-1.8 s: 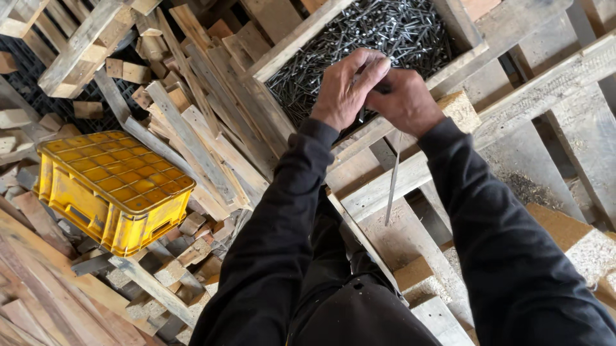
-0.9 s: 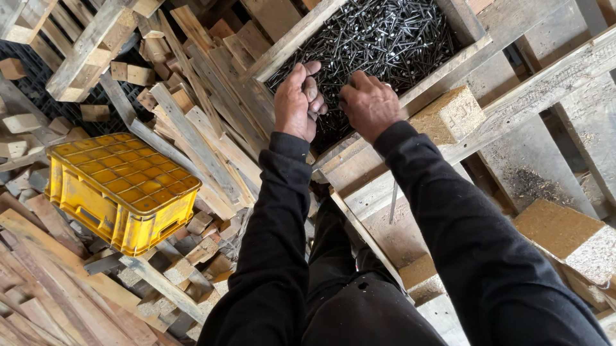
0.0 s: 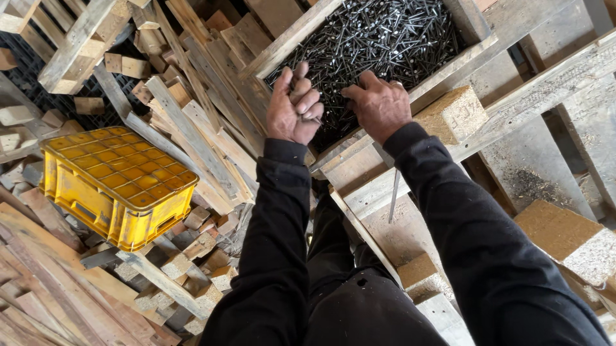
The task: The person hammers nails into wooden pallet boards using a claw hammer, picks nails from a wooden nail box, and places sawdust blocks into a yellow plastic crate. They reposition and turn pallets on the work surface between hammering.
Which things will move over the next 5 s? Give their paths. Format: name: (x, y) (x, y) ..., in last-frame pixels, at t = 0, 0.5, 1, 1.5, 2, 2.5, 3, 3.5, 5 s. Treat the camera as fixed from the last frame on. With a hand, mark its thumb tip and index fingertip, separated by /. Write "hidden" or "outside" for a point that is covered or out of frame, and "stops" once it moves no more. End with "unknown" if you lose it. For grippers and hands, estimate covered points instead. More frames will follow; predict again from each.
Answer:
claw hammer with black grip: hidden hidden hidden (507, 310) (507, 310) (507, 310) (507, 310) (507, 310) outside
handful of steel nails: (300, 104) (320, 107) (330, 96) (361, 110) (458, 223) outside outside outside outside
single steel nail: hidden hidden hidden hidden (468, 239) outside outside hidden hidden
left hand: (284, 67)/(303, 69) (310, 75)/(324, 70) (308, 61)/(329, 74) (344, 62)/(362, 70) (469, 178)/(483, 191) outside outside outside outside
right hand: (354, 101)/(349, 94) (366, 76)/(367, 73) (368, 86)/(365, 73) (370, 131)/(372, 135) (457, 246)/(457, 246) outside outside outside outside

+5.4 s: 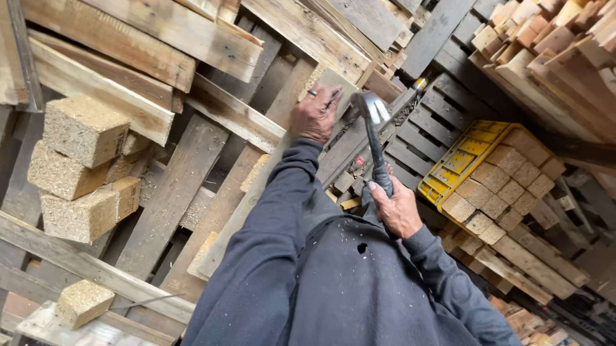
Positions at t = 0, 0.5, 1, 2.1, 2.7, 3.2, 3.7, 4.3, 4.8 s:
claw hammer with black grip: (375, 144) (380, 129) (510, 161) (567, 177) (383, 111) (364, 126) (365, 130) (411, 109) (509, 103)
handful of steel nails: (316, 95) (322, 89) (320, 94) (287, 86) (288, 72) (295, 107) (304, 87) (300, 81) (283, 75)
single steel nail: (328, 104) (337, 98) (343, 88) (343, 88) hidden hidden hidden hidden hidden
left hand: (339, 96)/(339, 88) (344, 92)/(345, 82) (325, 81)/(320, 78) (289, 74)/(291, 75) (292, 67)/(293, 60) (294, 86)/(298, 83) (319, 79)/(317, 76) (318, 71)/(318, 60) (282, 68)/(284, 76)
right hand: (371, 185)/(374, 189) (385, 175)/(386, 183) (424, 206)/(412, 179) (529, 207)/(498, 145) (393, 158)/(396, 169) (371, 159)/(378, 166) (368, 168)/(372, 173) (405, 165)/(399, 157) (483, 132)/(469, 138)

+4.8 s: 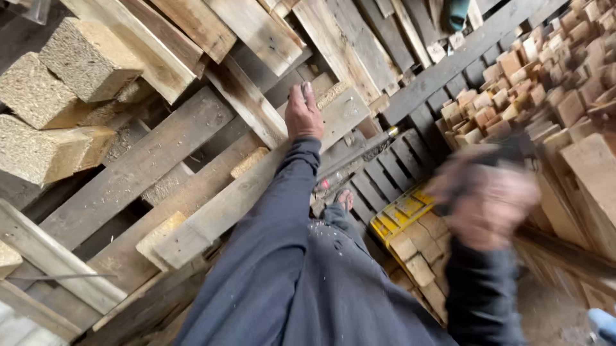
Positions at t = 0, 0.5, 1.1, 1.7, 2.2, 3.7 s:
claw hammer with black grip: (505, 159) (455, 123) (410, 127) (362, 142) (348, 145) (345, 110)
left hand: (308, 81)/(304, 88) (301, 88)/(300, 93) (295, 80)/(292, 68) (232, 146)/(228, 163) (261, 178)/(262, 176) (270, 188)/(236, 160)
right hand: (471, 178)/(456, 181) (442, 159)/(433, 165) (394, 180)/(395, 185) (364, 190)/(365, 196) (356, 178)/(358, 186) (352, 149)/(362, 153)

